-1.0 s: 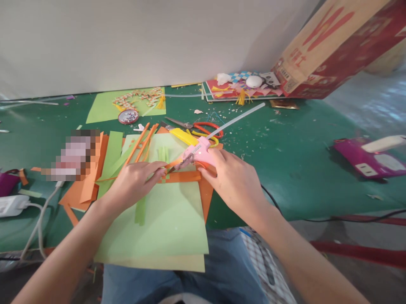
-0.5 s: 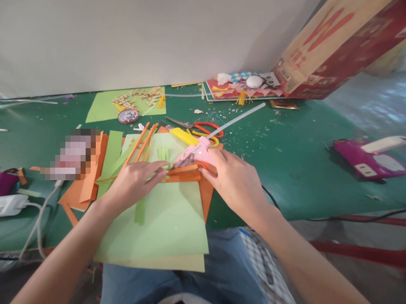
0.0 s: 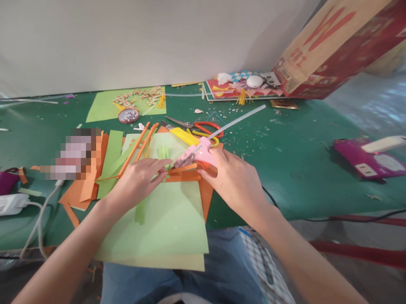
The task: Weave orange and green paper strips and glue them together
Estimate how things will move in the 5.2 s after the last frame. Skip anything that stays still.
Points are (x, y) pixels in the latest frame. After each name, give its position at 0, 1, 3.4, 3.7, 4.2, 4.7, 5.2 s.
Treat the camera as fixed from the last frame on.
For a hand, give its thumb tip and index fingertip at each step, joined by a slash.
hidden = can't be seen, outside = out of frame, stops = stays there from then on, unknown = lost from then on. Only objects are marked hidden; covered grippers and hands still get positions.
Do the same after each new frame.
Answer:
pink hot glue gun: (201, 152) (228, 148) (245, 149) (240, 150) (210, 157) stops
woven orange and green paper strips: (169, 175) (170, 174) hidden (176, 181) stops
right hand: (202, 168)/(208, 158) (222, 161)/(235, 156) (238, 162)/(250, 162) (233, 164)/(245, 161) (211, 172)/(219, 165) (214, 172)/(219, 168) (215, 171)/(219, 165)

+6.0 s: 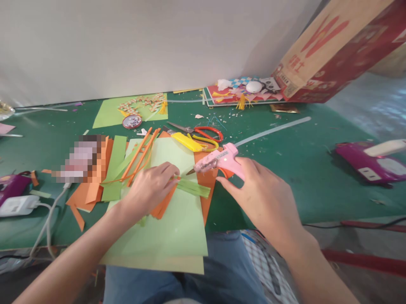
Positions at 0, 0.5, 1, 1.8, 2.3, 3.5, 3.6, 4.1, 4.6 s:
pink hot glue gun: (225, 158) (236, 158) (242, 158) (272, 161) (273, 161) (273, 165) stops
woven orange and green paper strips: (176, 182) (175, 181) (173, 181) (173, 181) (172, 185) (160, 191) (158, 192) (158, 194) (163, 194)
left hand: (174, 176)/(174, 177) (175, 178)/(175, 177) (181, 184)/(177, 173) (175, 183)/(181, 171) (175, 184)/(184, 170) (143, 188)/(157, 196) (139, 187)/(154, 191) (119, 174)/(126, 192) (134, 180)/(145, 188)
right hand: (222, 173)/(232, 166) (231, 172)/(243, 164) (236, 171)/(249, 166) (266, 171)/(278, 170) (260, 166)/(269, 156) (228, 179)/(219, 174) (229, 179)/(219, 174) (203, 182)/(185, 174) (193, 181)/(185, 182)

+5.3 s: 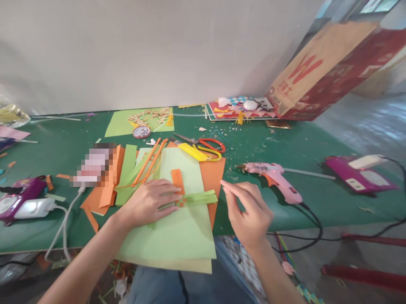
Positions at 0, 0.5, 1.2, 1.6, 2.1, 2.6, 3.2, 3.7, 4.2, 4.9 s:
woven orange and green paper strips: (181, 198) (183, 195) (182, 195) (183, 195) (182, 189) (176, 164) (188, 187) stops
left hand: (179, 205)/(182, 199) (174, 201)/(183, 198) (179, 200)/(181, 197) (176, 201)/(183, 196) (172, 196)/(183, 194) (166, 177)/(177, 173) (187, 190)/(186, 190) (186, 192)/(186, 192) (185, 192)/(186, 193) (188, 192)/(183, 190)
right hand: (229, 189)/(219, 184) (206, 193)/(203, 195) (206, 186)/(199, 195) (214, 187)/(205, 190) (212, 185)/(210, 194) (262, 202)/(262, 211) (232, 196)/(220, 189) (207, 193)/(205, 194) (207, 194)/(204, 198) (198, 187)/(193, 189)

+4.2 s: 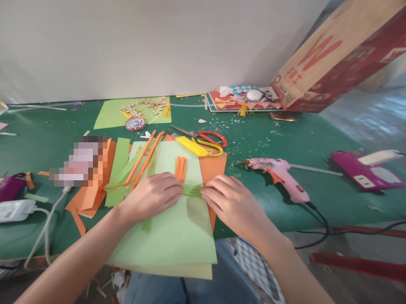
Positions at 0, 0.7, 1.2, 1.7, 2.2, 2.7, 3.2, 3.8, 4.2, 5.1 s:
left hand: (183, 193)/(184, 193) (185, 193)/(180, 190) (182, 193)/(179, 192) (181, 191)/(179, 186) (180, 189)/(180, 187) (181, 189)/(182, 186) (182, 190)/(182, 186) (181, 190)/(181, 187) (180, 190)/(181, 189) (181, 192)/(183, 191)
right hand: (207, 194)/(203, 197) (198, 187)/(192, 189) (202, 186)/(179, 170) (201, 187)/(182, 171) (202, 189)/(180, 171) (201, 189)/(182, 173) (202, 189)/(182, 174) (205, 191)/(182, 182) (206, 188)/(185, 181) (219, 194)/(215, 200)

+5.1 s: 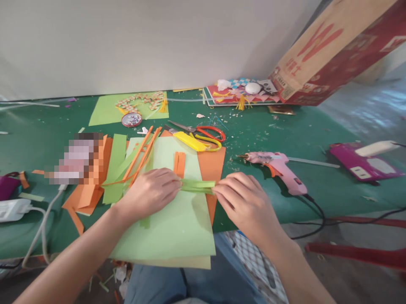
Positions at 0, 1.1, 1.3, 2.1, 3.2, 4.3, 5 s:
pink hot glue gun: (277, 164) (277, 162) (276, 162) (219, 162) (213, 162) (270, 159) (279, 162)
left hand: (178, 187)/(181, 186) (176, 186)/(179, 184) (175, 186)/(178, 183) (175, 186)/(178, 184) (176, 186)/(178, 184) (180, 181)/(180, 183) (185, 179)/(180, 183)
right hand: (217, 189)/(213, 195) (259, 166)/(278, 167) (264, 166)/(281, 166) (222, 173)/(229, 168) (220, 173)/(224, 172) (264, 170)/(276, 165) (270, 173)/(287, 169)

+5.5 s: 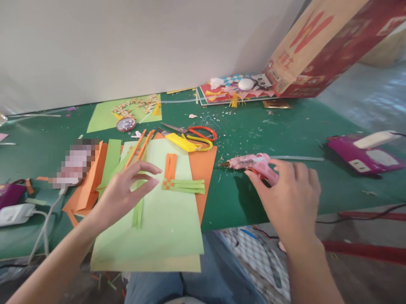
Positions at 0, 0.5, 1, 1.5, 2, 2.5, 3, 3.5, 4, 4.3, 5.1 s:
woven orange and green paper strips: (170, 183) (166, 184) (166, 184) (168, 185) (168, 185) (169, 184) (171, 185) (164, 170) (155, 167) (160, 171) (149, 168)
left hand: (158, 177)/(157, 175) (163, 192)/(162, 179) (165, 194)/(163, 181) (163, 190)/(164, 179) (158, 176)/(159, 174) (168, 184)/(168, 173) (172, 180)/(171, 162) (166, 169)/(151, 137) (161, 167)/(146, 141) (164, 172)/(152, 146) (155, 168)/(146, 153)
right hand: (251, 170)/(262, 163) (161, 202)/(163, 193) (164, 200)/(167, 202) (182, 194)/(183, 202) (216, 186)/(215, 194) (212, 189)/(213, 201) (187, 191)/(187, 196) (196, 185)/(198, 199) (163, 181)/(165, 176) (164, 177)/(167, 182) (191, 188)/(188, 194)

